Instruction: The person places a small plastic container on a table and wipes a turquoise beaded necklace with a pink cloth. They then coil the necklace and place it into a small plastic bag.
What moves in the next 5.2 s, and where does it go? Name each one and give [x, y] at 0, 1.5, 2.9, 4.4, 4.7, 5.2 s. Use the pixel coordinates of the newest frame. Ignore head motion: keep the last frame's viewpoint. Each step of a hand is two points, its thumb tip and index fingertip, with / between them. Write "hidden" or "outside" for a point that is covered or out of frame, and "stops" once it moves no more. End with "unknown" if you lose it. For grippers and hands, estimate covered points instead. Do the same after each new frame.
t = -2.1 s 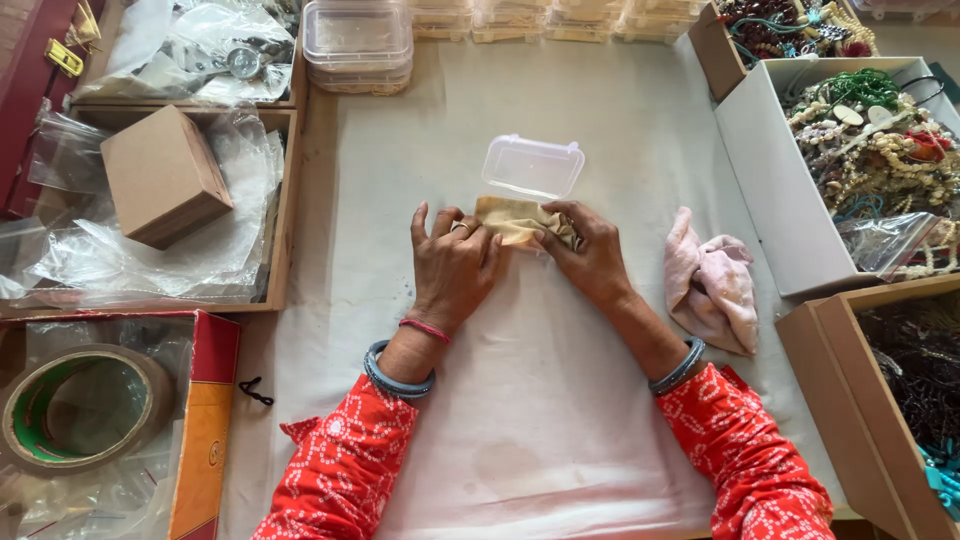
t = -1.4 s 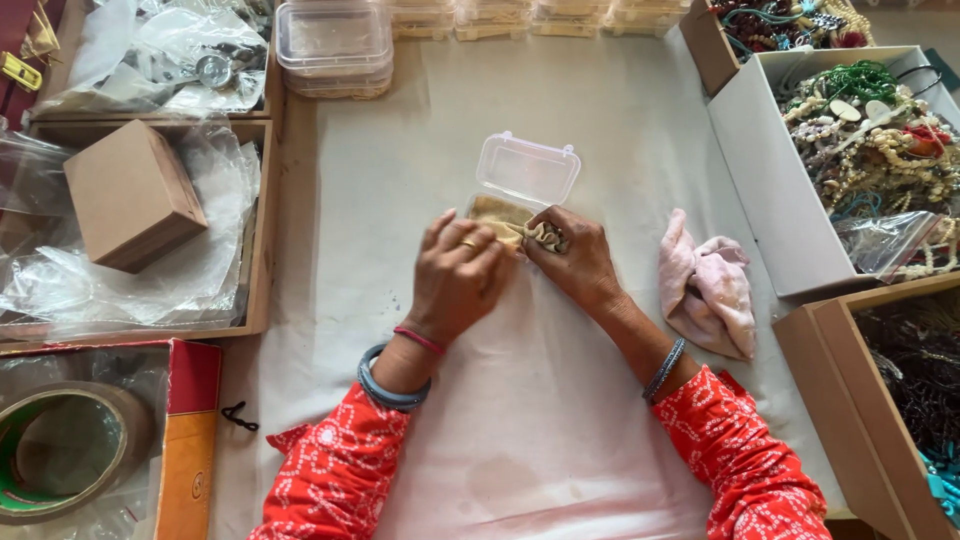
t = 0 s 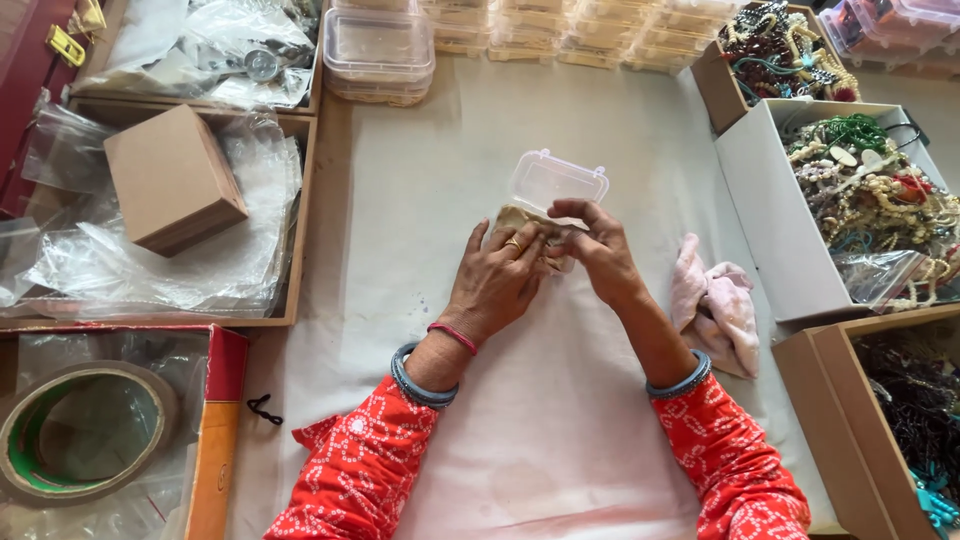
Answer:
small clear plastic container with hinged lid: [552, 210] [575, 243] [577, 245] [573, 274] stops
tan drawstring pouch: [535, 229] [558, 259] [582, 271] [571, 275] stops
left hand: [537, 273]/[539, 235] [563, 303]/[568, 291] [573, 292]/[582, 261] [523, 289]/[538, 260] [537, 303]/[541, 260] [542, 302]/[540, 266]
right hand: [570, 234]/[556, 209] [578, 279]/[578, 261] [593, 289]/[594, 276] [588, 286]/[592, 268] stops

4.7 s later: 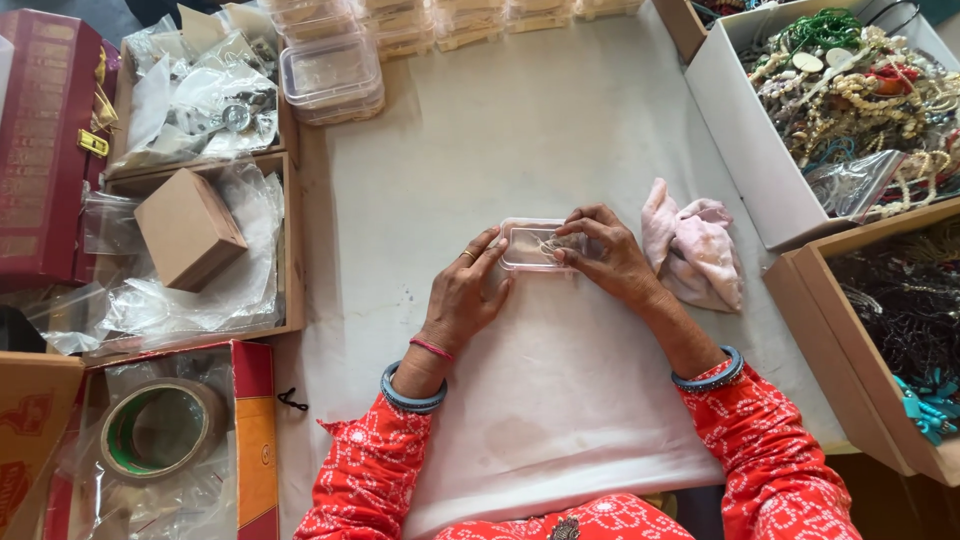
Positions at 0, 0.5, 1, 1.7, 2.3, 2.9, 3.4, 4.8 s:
small clear plastic container with hinged lid: [540, 245] [540, 246] [539, 247] [540, 246] [543, 241] [543, 241] [537, 245] [518, 251]
tan drawstring pouch: [538, 246] [538, 247] [538, 249] [539, 248] [547, 243] [546, 241] [537, 248] [519, 253]
left hand: [508, 279]/[503, 239] [513, 277]/[504, 244] [503, 275]/[503, 250] [497, 279]/[504, 246] [564, 284]/[553, 252] [557, 266]/[553, 253] [501, 281]/[495, 281] [484, 254]/[474, 238]
right hand: [554, 256]/[558, 236] [554, 259]/[556, 236] [555, 259]/[556, 237] [570, 275]/[561, 222] [578, 257]/[567, 215] [577, 257]/[566, 215] [573, 249]/[567, 214] [566, 249]/[566, 222]

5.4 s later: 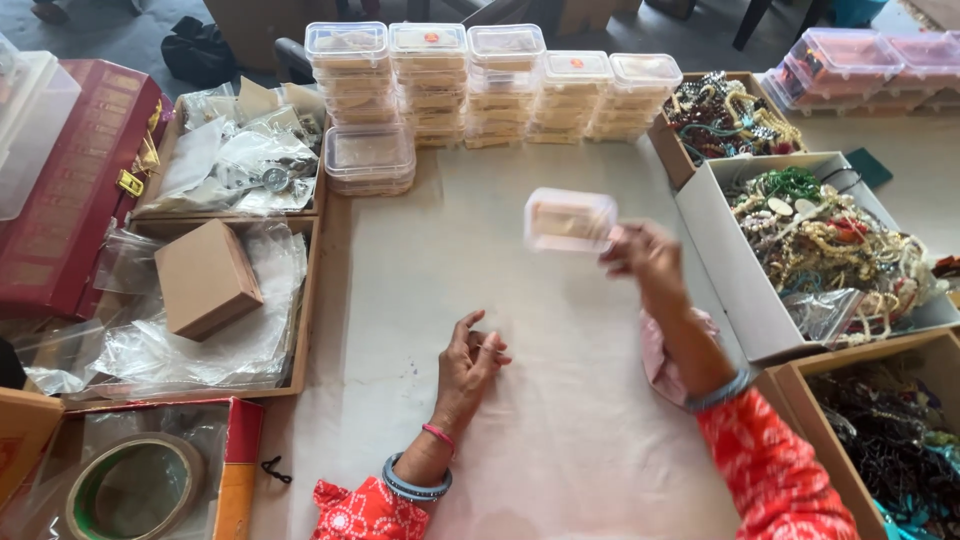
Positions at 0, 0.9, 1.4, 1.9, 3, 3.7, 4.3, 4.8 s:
small clear plastic container with hinged lid: [570, 220] [600, 47] [590, 48] [576, 42] hidden hidden hidden hidden
pink cloth: [663, 354] [663, 354] [663, 354] [663, 354] [621, 337] [622, 342] stops
left hand: [495, 334]/[485, 312] [503, 347]/[504, 339] [503, 348]/[504, 340] [502, 348]/[501, 337] [499, 353]/[501, 342] stops
right hand: [627, 232]/[617, 228] [644, 45]/[638, 56] [634, 44]/[628, 57] [628, 159]/[630, 147] [620, 384]/[626, 344] [624, 391]/[626, 351] stops

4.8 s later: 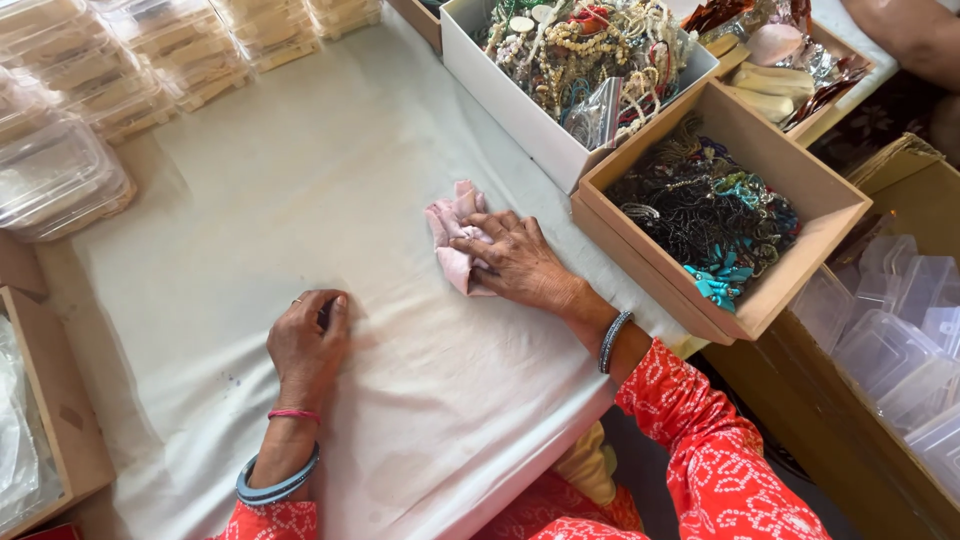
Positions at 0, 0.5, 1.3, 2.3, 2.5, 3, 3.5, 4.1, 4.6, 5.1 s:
pink cloth: [458, 237] [455, 235] [486, 238] [486, 238] [486, 238] [486, 238] [486, 238] [460, 224] [365, 229] [348, 254]
turquoise beaded necklace: [746, 192] [746, 192] hidden [781, 162] [827, 138] [794, 146] [419, 272] [362, 259] [371, 278] [368, 286]
left hand: [341, 298]/[340, 299] [343, 301]/[345, 301] [350, 303]/[350, 300] [345, 303]/[346, 302] [347, 305]/[348, 304] [348, 305]/[348, 304] [335, 293]/[337, 287] [360, 310]/[335, 304] [355, 321]/[347, 315] [354, 323]/[342, 318]
right hand: [472, 280]/[454, 245] [470, 282]/[453, 246] [722, 247]/[717, 222] [833, 134]/[833, 131] [910, 98]/[908, 99] [945, 35]/[925, 46] [462, 190]/[456, 178] [474, 250]/[462, 226] [389, 239]/[387, 228] [378, 270]/[369, 250]

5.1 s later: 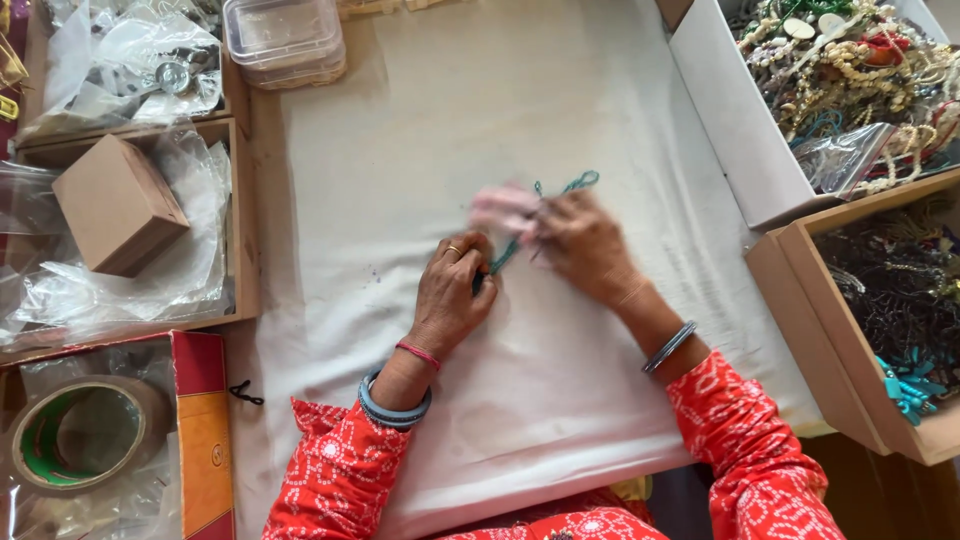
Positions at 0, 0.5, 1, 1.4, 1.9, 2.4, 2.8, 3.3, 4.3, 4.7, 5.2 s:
pink cloth: [509, 213] [492, 233] [507, 223] [647, 154] [656, 152] [659, 151] [669, 148] [549, 203] [681, 153] [681, 212] [715, 220]
turquoise beaded necklace: [511, 249] [571, 202] [587, 198] [541, 234] [569, 215] [564, 207] [622, 125] [485, 256] [542, 223] [503, 224] [482, 222]
left hand: [487, 279]/[479, 270] [489, 278]/[482, 264] [488, 280]/[481, 273] [486, 277]/[478, 272] [523, 255]/[536, 251] [561, 135]/[559, 127] outside [434, 252]/[431, 248] [426, 259]/[426, 258] [310, 244]/[305, 240] [271, 237]/[269, 238]
right hand: [529, 238]/[527, 216] [508, 262]/[506, 229] [523, 243]/[525, 212] [650, 173]/[658, 161] [646, 170]/[651, 159] [639, 168]/[645, 157] [652, 162]/[656, 151] [523, 241]/[527, 232] [676, 181]/[683, 164] [639, 184]/[651, 169] [613, 184]/[611, 184]

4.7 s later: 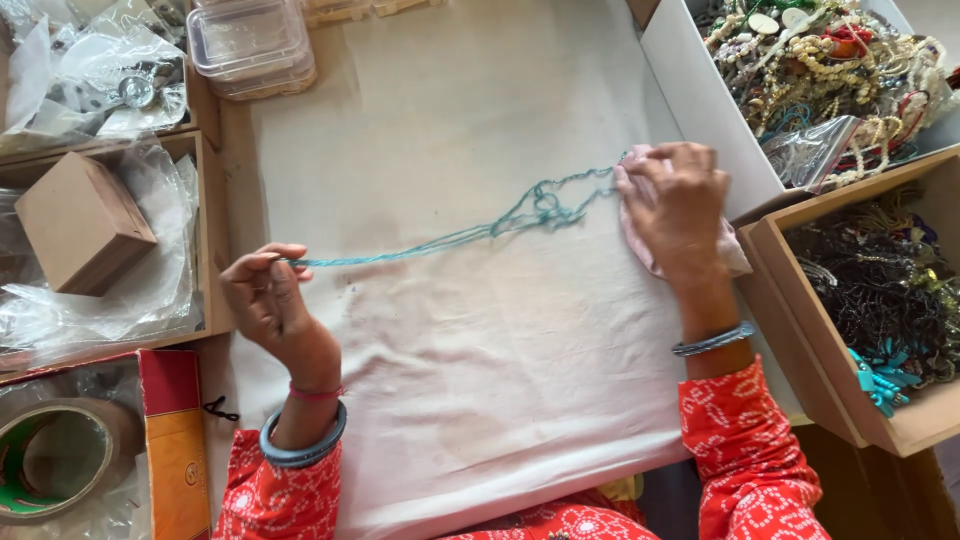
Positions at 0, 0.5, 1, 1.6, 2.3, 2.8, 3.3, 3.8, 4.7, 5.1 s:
pink cloth: [648, 218] [675, 228] [675, 228] [675, 228] [646, 223] [468, 247] [585, 188] [497, 235] [422, 265] [458, 266]
turquoise beaded necklace: [477, 233] [457, 230] [454, 228] [439, 242] [485, 236] [520, 205] [516, 250] [480, 249] [542, 232] [552, 221]
left hand: [278, 261]/[273, 257] [240, 254]/[238, 255] [231, 258]/[232, 260] [235, 259]/[235, 259] [425, 203]/[422, 190] [402, 269]/[397, 266] [402, 274]/[396, 273] [408, 274]/[405, 274] [331, 271]/[333, 273] [310, 268]/[285, 251]
right hand: [617, 186]/[628, 170] [590, 187]/[589, 187] [646, 169]/[643, 154] [591, 193]/[588, 169] [654, 194]/[653, 175] [499, 271]/[478, 241] [594, 204]/[599, 189] [540, 256]/[534, 247] [446, 274]/[453, 247] [481, 268]/[483, 234]

